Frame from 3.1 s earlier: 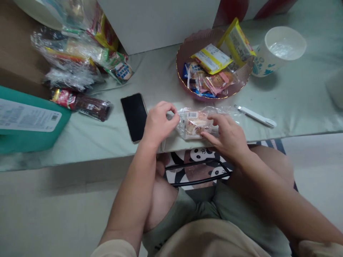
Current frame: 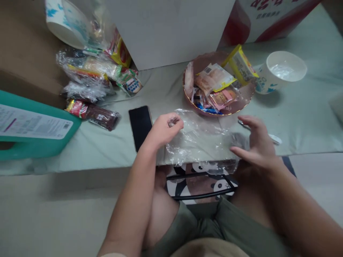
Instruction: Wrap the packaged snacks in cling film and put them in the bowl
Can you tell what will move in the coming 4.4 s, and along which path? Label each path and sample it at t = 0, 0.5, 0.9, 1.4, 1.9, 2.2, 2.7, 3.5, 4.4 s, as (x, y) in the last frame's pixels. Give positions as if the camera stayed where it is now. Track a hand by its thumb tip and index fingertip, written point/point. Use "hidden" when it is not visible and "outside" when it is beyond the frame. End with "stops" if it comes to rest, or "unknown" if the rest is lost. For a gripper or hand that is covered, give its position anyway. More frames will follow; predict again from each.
clear cling film sheet: (201, 139) (206, 139) (208, 135) (217, 131) (215, 141) (209, 149) (206, 143) (201, 143) (222, 152)
left hand: (182, 124)/(181, 128) (176, 117)/(175, 118) (183, 120)/(177, 116) (186, 153)/(183, 132) (191, 140)/(185, 136) (178, 115)/(178, 119) (173, 108)/(174, 117) (177, 123)/(169, 112) (181, 152)/(178, 156)
right hand: (227, 144)/(239, 117) (247, 113)/(239, 118) (264, 104)/(253, 113) (284, 104)/(274, 110) (261, 105)/(255, 112) (246, 116)/(243, 120) unknown

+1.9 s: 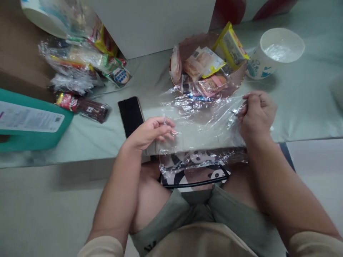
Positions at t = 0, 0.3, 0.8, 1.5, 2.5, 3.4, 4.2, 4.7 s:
clear cling film sheet: (203, 130) (198, 139) (196, 133) (190, 133) (209, 141) (203, 137) (198, 137) (196, 136)
left hand: (177, 129)/(173, 126) (166, 104)/(166, 109) (161, 99)/(163, 107) (161, 113)/(152, 101) (167, 141)/(164, 145) (165, 127)/(165, 127) (163, 136)/(166, 130) (162, 138)/(165, 130)
right hand: (250, 91)/(245, 99) (236, 104)/(233, 109) unknown

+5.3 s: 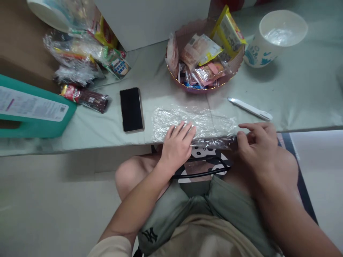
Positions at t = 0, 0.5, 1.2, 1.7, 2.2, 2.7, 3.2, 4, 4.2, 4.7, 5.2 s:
clear cling film sheet: (196, 127) (194, 136) (200, 128) (197, 126) (199, 122) (203, 122) (200, 134) (199, 116) (196, 118) (200, 124) (194, 136)
left hand: (188, 141)/(196, 129) (187, 147)/(199, 152) (172, 133)/(172, 121) (189, 140)/(186, 118) (190, 137)/(188, 117) (188, 143)/(197, 142) (183, 121)/(176, 110) (188, 118)/(185, 115) (185, 113)/(184, 113) (195, 117)/(193, 111) (187, 121)/(182, 109)
right hand: (240, 132)/(237, 127) (203, 126)/(200, 110) (216, 124)/(227, 101) (211, 126)/(219, 109) (207, 129)/(218, 105) (215, 129)/(232, 109) (214, 117)/(226, 96) (206, 112)/(210, 104) (208, 111)/(208, 112) (208, 119)/(201, 116) (200, 128)/(200, 129)

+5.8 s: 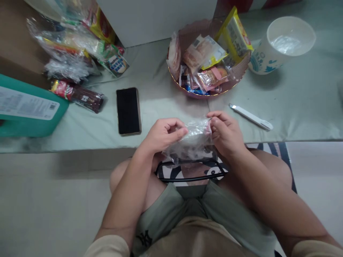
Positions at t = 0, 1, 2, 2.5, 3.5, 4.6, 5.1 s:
clear cling film sheet: (192, 139) (188, 127) (191, 126) (195, 132) (190, 125) (273, 43) hidden
left hand: (191, 130)/(181, 134) (173, 134)/(174, 136) (169, 111)/(162, 115) (193, 153)/(195, 132) (185, 126)/(185, 117) (189, 110)/(192, 113) (182, 112)/(186, 114)
right hand: (208, 117)/(204, 119) (200, 135)/(201, 137) (183, 147)/(180, 134) (200, 141)/(199, 142) (190, 136)/(191, 125) outside/(285, 45) unknown

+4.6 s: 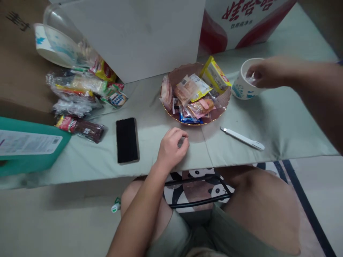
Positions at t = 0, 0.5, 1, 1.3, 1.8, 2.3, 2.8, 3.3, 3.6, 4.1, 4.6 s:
green-edged biscuit packet: (116, 97) (116, 97) (116, 97) (117, 100) (143, 125) (165, 141) (161, 137) (172, 149) (173, 143) (179, 146) (166, 136)
clear cling film sheet: (118, 99) (118, 99) (118, 99) (117, 103) (143, 123) (165, 141) (161, 137) (174, 150) (175, 146) (180, 148) (167, 136)
white utility knife: (243, 138) (243, 138) (243, 138) (243, 138) (243, 138) (243, 138) (220, 140) (186, 158) (183, 152) (187, 146) (195, 151)
left hand: (185, 138)/(188, 140) (178, 141)/(182, 143) (128, 140)/(126, 139) (118, 142)/(115, 142) (129, 149)/(135, 137) (157, 134)/(161, 128) (158, 135)/(160, 125) (177, 158)/(175, 142) (170, 145)/(168, 133) (177, 150)/(176, 138) (162, 136)/(158, 131)

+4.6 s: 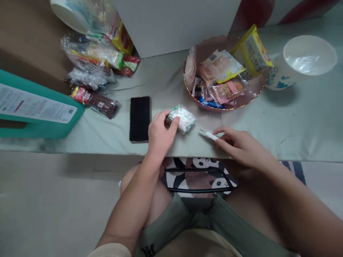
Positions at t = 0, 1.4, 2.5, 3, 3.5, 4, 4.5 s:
green-edged biscuit packet: (181, 119) (197, 133) (197, 128) (200, 120) (199, 122) (206, 129) (204, 132)
clear cling film sheet: (182, 119) (187, 126) (185, 121) (190, 120) (193, 122) (197, 135) (190, 145)
white utility knife: (213, 137) (245, 125) stops
left hand: (178, 117)/(174, 112) (176, 118)/(175, 122) (174, 114)/(170, 118) (168, 116)/(166, 117) (177, 122)/(175, 116) (173, 143)/(173, 146) (178, 163)/(172, 167)
right hand: (214, 139)/(212, 137) (206, 132)/(200, 130) (199, 135)/(202, 136) (252, 125)/(253, 129) (231, 127)/(229, 129) (237, 138)/(235, 142) (224, 137)/(224, 123)

